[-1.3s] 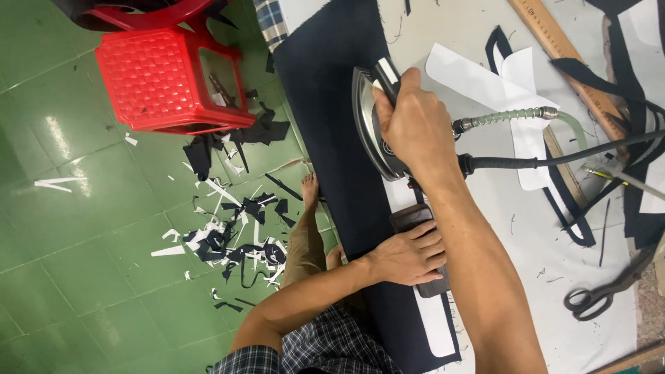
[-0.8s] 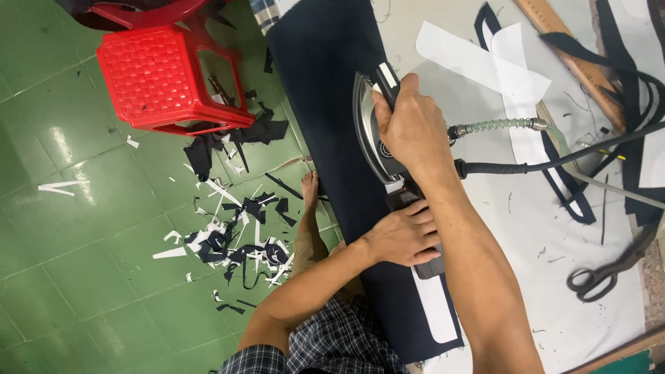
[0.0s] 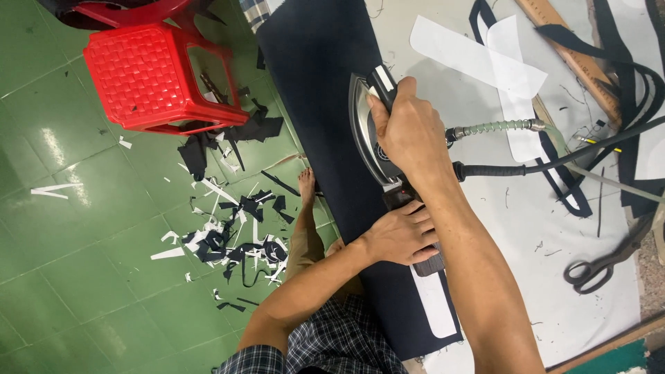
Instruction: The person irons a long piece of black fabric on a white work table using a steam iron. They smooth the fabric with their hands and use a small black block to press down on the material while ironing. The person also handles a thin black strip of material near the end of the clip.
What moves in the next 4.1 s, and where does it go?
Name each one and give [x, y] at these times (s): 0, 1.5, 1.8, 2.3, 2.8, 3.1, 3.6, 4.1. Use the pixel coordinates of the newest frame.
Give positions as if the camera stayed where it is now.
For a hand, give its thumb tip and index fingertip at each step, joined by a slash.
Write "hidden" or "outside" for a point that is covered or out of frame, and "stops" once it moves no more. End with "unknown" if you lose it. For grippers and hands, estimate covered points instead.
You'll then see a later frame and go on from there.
steam iron: [395, 135] [394, 116] [394, 113] [391, 115] [392, 118] [393, 116] [394, 114] [424, 183]
black pressing block: [418, 233] [410, 229] [406, 222] [403, 222] [337, 166] [313, 17] outside outside
left hand: [440, 252]/[442, 234] [418, 273]/[447, 245] [415, 256]/[446, 239] [423, 260]/[437, 243] [326, 204]/[336, 158] [323, 45]/outside [345, 19]/outside [373, 155]/[394, 119]
right hand: [372, 97]/[397, 104] [357, 93]/[399, 88] [359, 95]/[398, 92] [375, 95]/[394, 80] [366, 94]/[394, 73] [369, 96]/[396, 90] [373, 85]/[395, 90] [400, 166]/[422, 170]

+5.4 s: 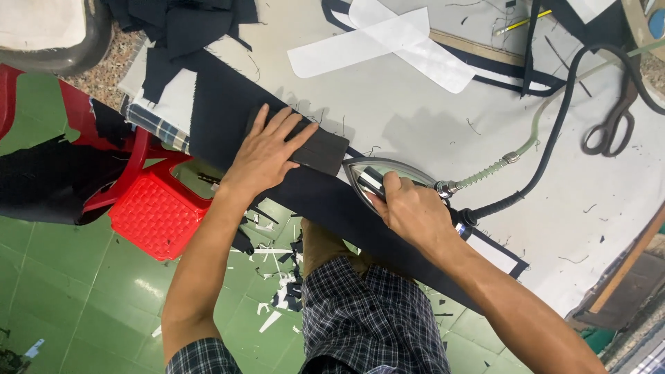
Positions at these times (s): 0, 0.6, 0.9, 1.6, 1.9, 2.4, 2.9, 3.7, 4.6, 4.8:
steam iron: [401, 194] [410, 200] [410, 199] [408, 197] [407, 197] [401, 195] [363, 177] [363, 172] [408, 197] [403, 193]
black pressing block: [301, 142] [301, 143] [286, 127] [263, 104] [262, 104] [195, 83] [189, 90] stops
left hand: [295, 163]/[318, 127] [293, 165]/[320, 128] [276, 153]/[302, 115] [249, 131]/[272, 85] [251, 131]/[273, 84] [216, 101]/[182, 68] [265, 133]/[262, 112] [298, 149]/[308, 126] [301, 155]/[309, 125] [253, 115]/[222, 81]
right hand: [373, 198]/[394, 189] [389, 207]/[404, 194] [389, 206]/[404, 193] [384, 204]/[406, 192] [382, 205]/[406, 194] [383, 207]/[402, 187] [343, 182]/[364, 167] [342, 181]/[361, 165] [382, 210]/[400, 191] [374, 201]/[396, 191]

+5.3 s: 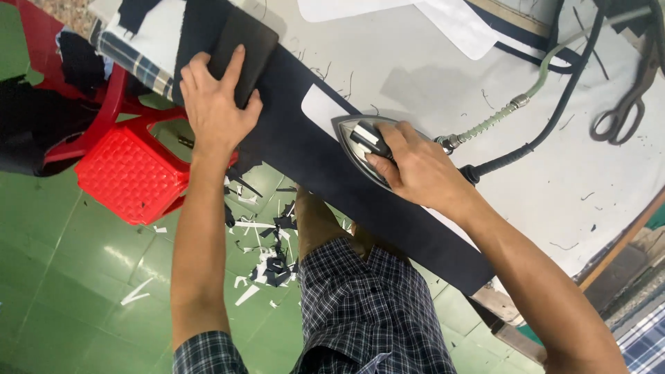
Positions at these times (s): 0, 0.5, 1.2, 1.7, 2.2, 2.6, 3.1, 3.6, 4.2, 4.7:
steam iron: [397, 154] [401, 157] [402, 157] [394, 153] [405, 160] [407, 161] [404, 158] [401, 166] [404, 165] [395, 168]
black pressing block: [239, 60] [243, 60] [243, 61] [241, 58] [243, 60] [241, 60] [219, 36] [204, 11] [204, 9] [210, 14]
left hand: [255, 89]/[240, 47] [259, 85]/[242, 51] [262, 85]/[243, 50] [260, 88]/[242, 52] [261, 87]/[242, 51] [260, 87]/[239, 50] [236, 69]/[219, 24] [223, 38]/outside [221, 36]/outside [228, 46]/outside
right hand: [370, 159]/[374, 125] [371, 158]/[397, 145] [366, 158]/[396, 146] [362, 152]/[389, 143] [374, 165]/[402, 153] [372, 160]/[401, 152] [367, 171]/[401, 149] [379, 168]/[396, 154] [391, 171]/[398, 155] [378, 168]/[386, 147]

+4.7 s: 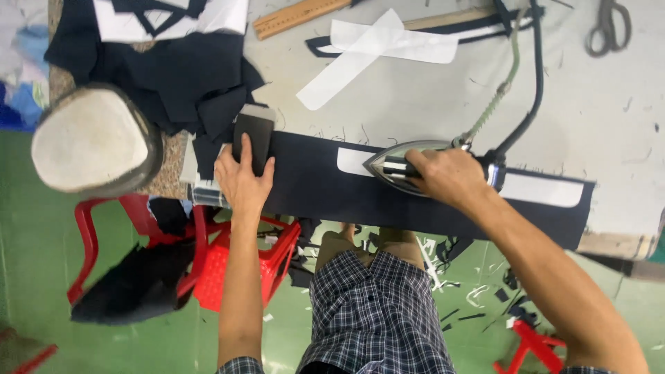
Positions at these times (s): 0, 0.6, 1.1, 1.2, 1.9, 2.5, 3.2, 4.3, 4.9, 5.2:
steam iron: [432, 171] [458, 174] [634, 176] [631, 180] [590, 136] [607, 138] stops
black pressing block: [251, 143] [355, 171] [521, 172] [495, 144] [437, 63] [437, 63] [437, 63] [437, 63] [413, 174] [389, 165]
left hand: [271, 157]/[245, 136] [365, 192]/[373, 156] [535, 193]/[548, 168] [509, 158]/[526, 138] [432, 141]/[415, 114] [386, 189]/[375, 157] [357, 180]/[349, 151] [418, 117]/[411, 80] [403, 189]/[427, 175] [385, 182]/[405, 165]
right hand: [418, 181]/[415, 163] [455, 188]/[464, 170] outside outside [656, 137]/outside [456, 197]/[469, 175] [387, 166]/[390, 154] [459, 184]/[474, 164] [547, 144]/[563, 129] [541, 159]/[556, 146]

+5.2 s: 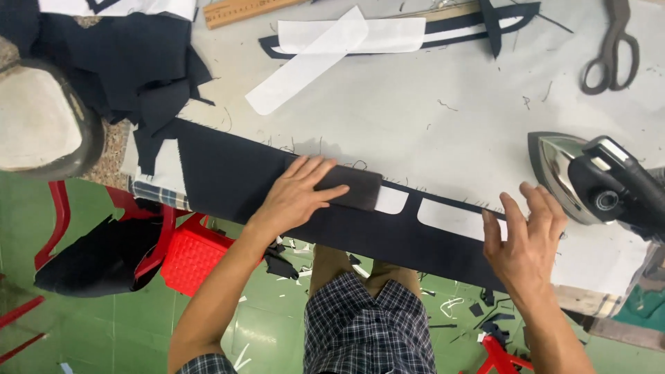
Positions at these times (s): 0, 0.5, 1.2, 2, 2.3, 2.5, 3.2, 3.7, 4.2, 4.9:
steam iron: [594, 185] [594, 185] [594, 185] [594, 185] [594, 185] [594, 185] [599, 184] [462, 217] [458, 228] [627, 214]
black pressing block: [335, 184] [336, 182] [329, 179] [328, 179] [328, 179] [328, 179] [331, 176] [279, 166] [281, 165] [504, 98]
left hand: [327, 202]/[348, 187] [351, 210]/[357, 181] [449, 250]/[448, 217] [359, 206]/[361, 173] [357, 206]/[359, 173] [355, 205]/[360, 173] [350, 195]/[355, 159] [301, 178]/[298, 148] [298, 183]/[298, 150] [504, 157]/[521, 117]
right hand: [487, 208]/[504, 197] [469, 227]/[478, 215] [465, 227]/[480, 224] [406, 202]/[411, 196] [405, 201]/[411, 196] [408, 204]/[416, 197] [606, 183]/[625, 168] [447, 228]/[453, 202] [432, 242]/[448, 224] [626, 202]/[644, 187]

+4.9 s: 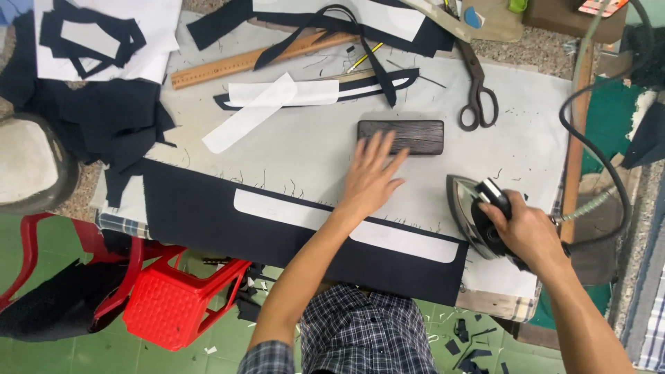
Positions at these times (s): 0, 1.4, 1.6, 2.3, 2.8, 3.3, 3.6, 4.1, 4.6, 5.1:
steam iron: [494, 218] [484, 207] [486, 205] stops
long black fabric with white strips: [303, 231] [246, 219] [254, 221] [233, 226] [270, 252] stops
large tailor's scissors: [476, 85] [476, 85] [476, 85] [497, 69] [499, 181] [497, 275] [450, 275] [424, 261] [412, 257] [402, 256]
left hand: [403, 180]/[407, 149] [162, 149]/[148, 124] [169, 167]/[159, 141] [356, 273]/[328, 257] [401, 263]/[366, 245] [414, 271]/[379, 255] [408, 260]/[379, 252] [396, 263]/[394, 253] [395, 266]/[392, 255] [396, 268]/[389, 258]
right hand: [485, 207]/[503, 197] [368, 243]/[371, 225] [468, 187]/[473, 171] [495, 90]/[495, 58] [515, 215]/[549, 192] [529, 300]/[522, 281] [483, 288]/[477, 291] [454, 282]/[451, 280] [440, 277]/[436, 272] [421, 275]/[423, 267]

